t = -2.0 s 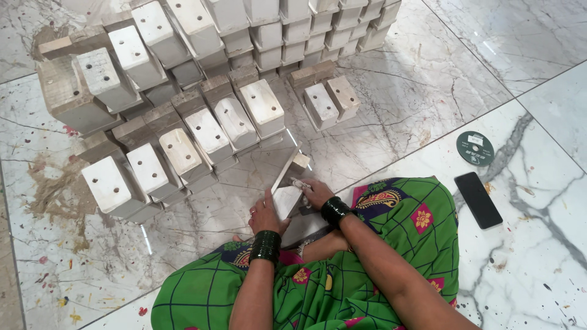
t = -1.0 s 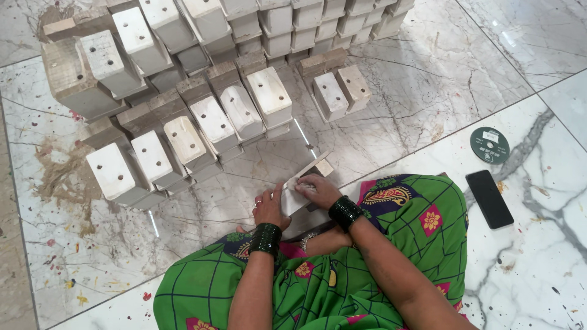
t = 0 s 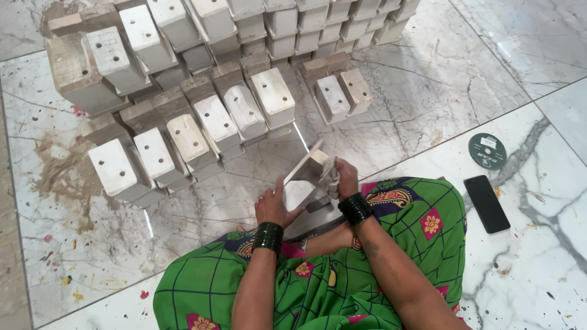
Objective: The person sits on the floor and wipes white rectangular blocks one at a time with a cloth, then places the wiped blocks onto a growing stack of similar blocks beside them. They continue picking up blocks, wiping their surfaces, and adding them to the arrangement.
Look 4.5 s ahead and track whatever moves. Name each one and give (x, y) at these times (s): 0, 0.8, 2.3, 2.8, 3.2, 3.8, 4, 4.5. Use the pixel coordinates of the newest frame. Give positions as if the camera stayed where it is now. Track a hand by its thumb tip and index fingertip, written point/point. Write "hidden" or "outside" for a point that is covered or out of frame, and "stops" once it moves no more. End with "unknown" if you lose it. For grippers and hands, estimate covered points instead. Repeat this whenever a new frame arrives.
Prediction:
white wooden block with back plate: (302, 182) (299, 182) (302, 187) (296, 185) (292, 186) (289, 184) stops
wiping cloth: (330, 179) (319, 196) (321, 197) (321, 189) (311, 194) (308, 193) (329, 155) (287, 243)
left hand: (302, 211)/(279, 178) (286, 183)/(288, 184) (290, 184)/(292, 192) (276, 179)/(292, 189) (275, 180)/(274, 188) (292, 195)/(270, 187) (292, 191)/(267, 190) (289, 194)/(261, 189)
right hand: (335, 156)/(325, 158) (316, 200)/(316, 201) (325, 203)/(322, 195) (319, 197)/(312, 184) (309, 203)/(302, 189) (310, 189)/(317, 188) (337, 158)/(342, 153) (288, 244)/(284, 240)

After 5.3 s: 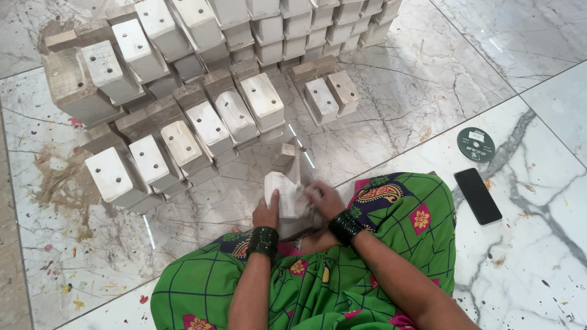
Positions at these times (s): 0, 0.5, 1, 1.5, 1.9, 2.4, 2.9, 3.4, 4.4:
white wooden block with back plate: (287, 188) (290, 188) (282, 185) (285, 183) (284, 183) (283, 185) (285, 184) (282, 186) (287, 174)
wiping cloth: (305, 195) (312, 189) (305, 192) (307, 198) (299, 195) (294, 205) (296, 202) (293, 201) (277, 209)
left hand: (276, 189)/(270, 196) (276, 193)/(281, 202) (269, 192)/(272, 201) (279, 193)/(271, 195) (285, 194)/(274, 196) (288, 206)/(261, 188) (294, 219)/(287, 181) (296, 215)/(294, 183) (276, 211)/(266, 190)
right hand: (304, 189)/(306, 188) (304, 185)/(305, 171) (295, 191)/(292, 188) (294, 195)/(302, 189) (302, 204)/(299, 186) (294, 212)/(293, 194) (290, 197)/(287, 187) (292, 194)/(289, 190) (273, 198)/(273, 175)

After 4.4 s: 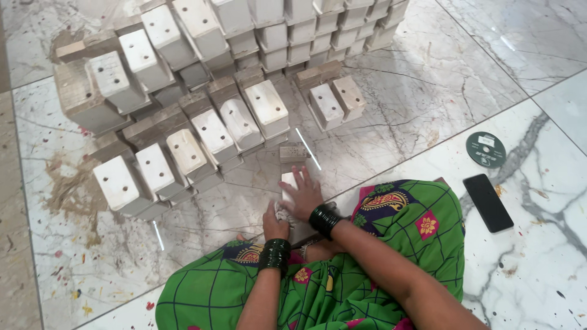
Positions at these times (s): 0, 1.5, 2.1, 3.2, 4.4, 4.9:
white wooden block with back plate: (293, 179) (304, 192) (311, 237) (319, 210) (312, 234) (301, 231)
wiping cloth: (283, 214) (282, 200) (260, 199) hidden hidden hidden
left hand: (281, 216)/(271, 195) (284, 203)/(282, 191) (257, 202)/(250, 183) (299, 222)/(306, 192) (280, 199)/(275, 182) (258, 195)/(256, 193)
right hand: (278, 203)/(279, 180) (310, 182)/(304, 173) (326, 228)/(309, 218) (331, 202)/(321, 194) (322, 231)/(313, 209) (311, 229)/(299, 200)

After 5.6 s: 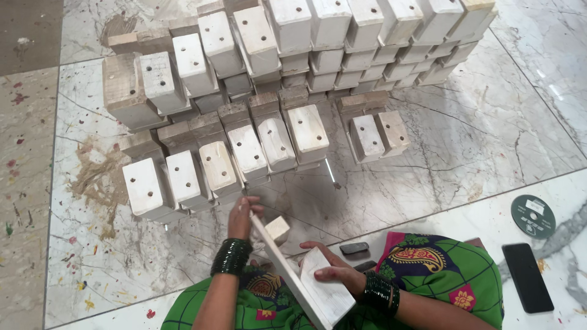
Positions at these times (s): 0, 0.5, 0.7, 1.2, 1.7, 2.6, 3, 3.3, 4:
white wooden block with back plate: (307, 273) (331, 231) (329, 232) (325, 234) (326, 224) (342, 192) (339, 193) (339, 180) (335, 150)
wiping cloth: hidden (313, 226) (301, 219) (299, 240) (295, 255) (293, 269) (288, 272) (288, 273) (304, 299)
left hand: (244, 197)/(259, 200) (315, 234)/(310, 211) (302, 223)/(301, 208) (300, 238)/(301, 234) (296, 251)/(294, 242) (296, 269)/(295, 261) (290, 270)/(289, 264) (291, 271)/(291, 265) (293, 297)/(296, 291)
right hand: (321, 274)/(303, 246) (350, 222)/(329, 224) (346, 220)/(327, 223) (334, 229)/(327, 224) (330, 221)/(335, 209) (337, 197)/(360, 177) (331, 199)/(350, 172) (331, 192)/(345, 164) (326, 154)/(336, 137)

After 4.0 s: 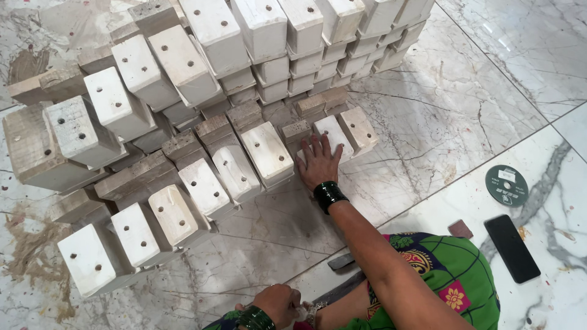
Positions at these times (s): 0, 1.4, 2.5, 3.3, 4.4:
white wooden block with back plate: (306, 154) (302, 140) (306, 142) stops
wiping cloth: (305, 314) (313, 321) (277, 284) (268, 229) (241, 217)
cream wooden block with back plate: (265, 149) (265, 149) (268, 153) (295, 212) (288, 223)
left hand: (293, 316)/(296, 307) (296, 325)/(301, 321) (280, 275)/(278, 270) (260, 226)/(258, 224) (226, 220)/(226, 217)
right hand: (298, 158)/(304, 139) (289, 145)/(297, 125) (269, 168)/(276, 127) (321, 216)/(320, 183) (290, 241)/(304, 207)

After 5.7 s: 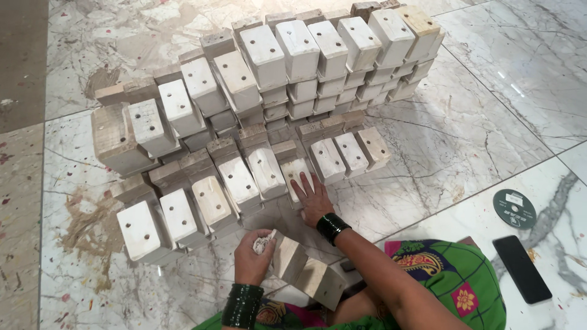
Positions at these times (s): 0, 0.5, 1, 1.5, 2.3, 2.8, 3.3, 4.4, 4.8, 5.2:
wiping cloth: (263, 243) (272, 248) (263, 244) (255, 241) (283, 260) (285, 252) (286, 249) (280, 220) (271, 300) (294, 250)
cream wooden block with back plate: (307, 270) (310, 274) (306, 270) (292, 257) (289, 235) (283, 226) (284, 233) (275, 233) (280, 231) (281, 230)
beige wooden block with back plate: (296, 174) (289, 160) stops
left hand: (272, 240)/(269, 233) (281, 246)/(277, 239) (270, 243)/(270, 233) (260, 244)/(263, 226) (263, 270)/(289, 238) (278, 262)/(289, 223) (280, 259)/(281, 216) (255, 236)/(257, 213) (258, 235)/(257, 212) (264, 234)/(260, 213)
right hand: (302, 211)/(293, 179) (299, 195)/(286, 168) (301, 220)/(304, 195) (304, 291)/(304, 245) (293, 260)/(296, 224) (287, 261)/(291, 225) (289, 267)/(308, 221) (287, 236)/(279, 233) (286, 298)/(273, 300) (291, 264)/(284, 246)

